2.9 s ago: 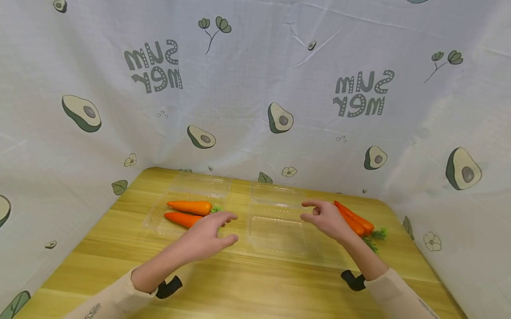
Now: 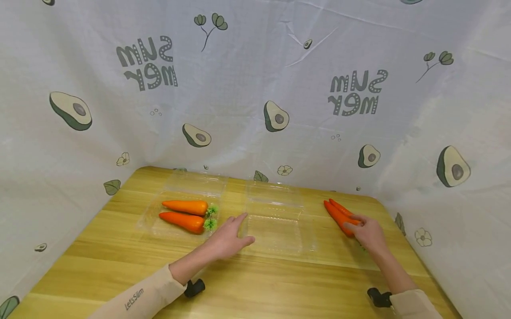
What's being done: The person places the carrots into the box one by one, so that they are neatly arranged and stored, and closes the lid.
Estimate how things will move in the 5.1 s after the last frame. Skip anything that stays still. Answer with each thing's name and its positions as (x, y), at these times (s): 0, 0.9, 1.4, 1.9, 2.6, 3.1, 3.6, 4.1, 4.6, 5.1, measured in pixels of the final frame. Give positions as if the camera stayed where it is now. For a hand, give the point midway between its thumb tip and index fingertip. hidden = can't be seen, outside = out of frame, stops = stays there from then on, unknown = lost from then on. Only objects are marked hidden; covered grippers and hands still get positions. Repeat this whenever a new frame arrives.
orange carrot with green leaves: (342, 222) (342, 222) (343, 222) (345, 222) (344, 223) (341, 222) (338, 216) (333, 212) (326, 209) (319, 210)
right hand: (358, 221) (363, 225) (364, 226) (364, 229) (362, 232) (359, 230) (357, 225) (352, 221) (345, 219) (337, 217)

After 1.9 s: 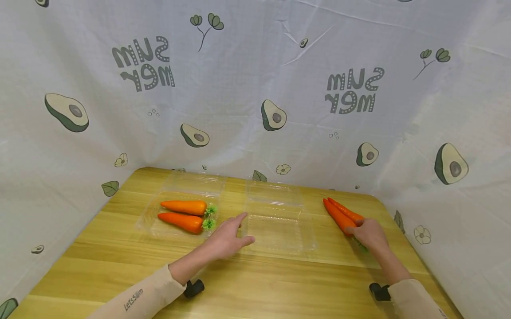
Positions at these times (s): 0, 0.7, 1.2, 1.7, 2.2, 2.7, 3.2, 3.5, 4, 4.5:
orange carrot with green leaves: (342, 220) (341, 221) (338, 220) (335, 214) (330, 210) (322, 207) (314, 208) (306, 209) (295, 211) (285, 214)
right hand: (363, 227) (360, 230) (358, 228) (355, 224) (350, 219) (343, 217) (335, 215) (327, 216) (316, 217) (306, 218)

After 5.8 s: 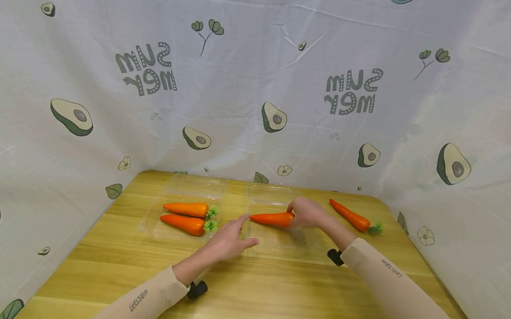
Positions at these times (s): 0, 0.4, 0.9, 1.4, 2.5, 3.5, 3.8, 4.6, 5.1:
right hand: (300, 221) (300, 222) (300, 219) (304, 215) (336, 209) (364, 212) (369, 214) (374, 221) (377, 223)

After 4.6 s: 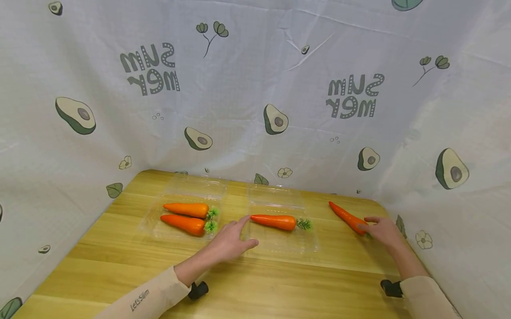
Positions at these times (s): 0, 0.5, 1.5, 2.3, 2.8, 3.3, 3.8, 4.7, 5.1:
orange carrot with green leaves: (351, 221) (353, 220) (354, 219) (350, 218) (349, 220) (349, 220) (346, 215) (341, 208) (332, 206)
right hand: (374, 223) (376, 226) (376, 229) (375, 229) (374, 230) (374, 229) (371, 225) (365, 218) (360, 214)

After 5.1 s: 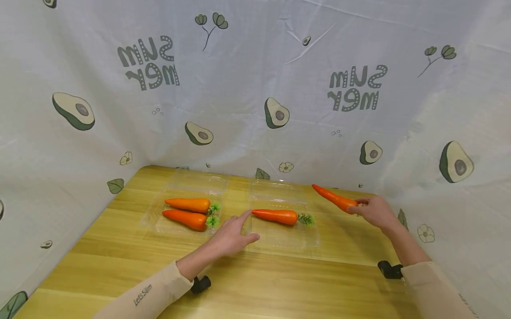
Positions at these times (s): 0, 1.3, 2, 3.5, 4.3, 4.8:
orange carrot with green leaves: (339, 201) (318, 201) (307, 209) (284, 224) (281, 226) (281, 229)
right hand: (362, 208) (341, 206) (329, 212) (304, 225) (305, 232) (304, 236)

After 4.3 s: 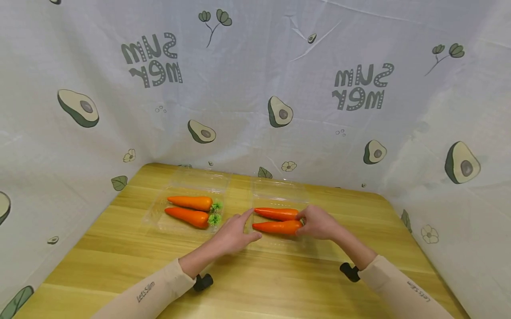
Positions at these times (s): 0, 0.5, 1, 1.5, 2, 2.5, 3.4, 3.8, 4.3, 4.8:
orange carrot with green leaves: (283, 228) (282, 230) (280, 232) (266, 232) stops
left hand: (267, 222) (267, 221) (267, 221) (268, 216) (250, 199) (218, 183) (184, 169) (178, 172) (176, 175) (175, 179)
right hand: (307, 232) (306, 236) (305, 233) (295, 222) (285, 209) (273, 199) (250, 182) (243, 179) (237, 178) (239, 182)

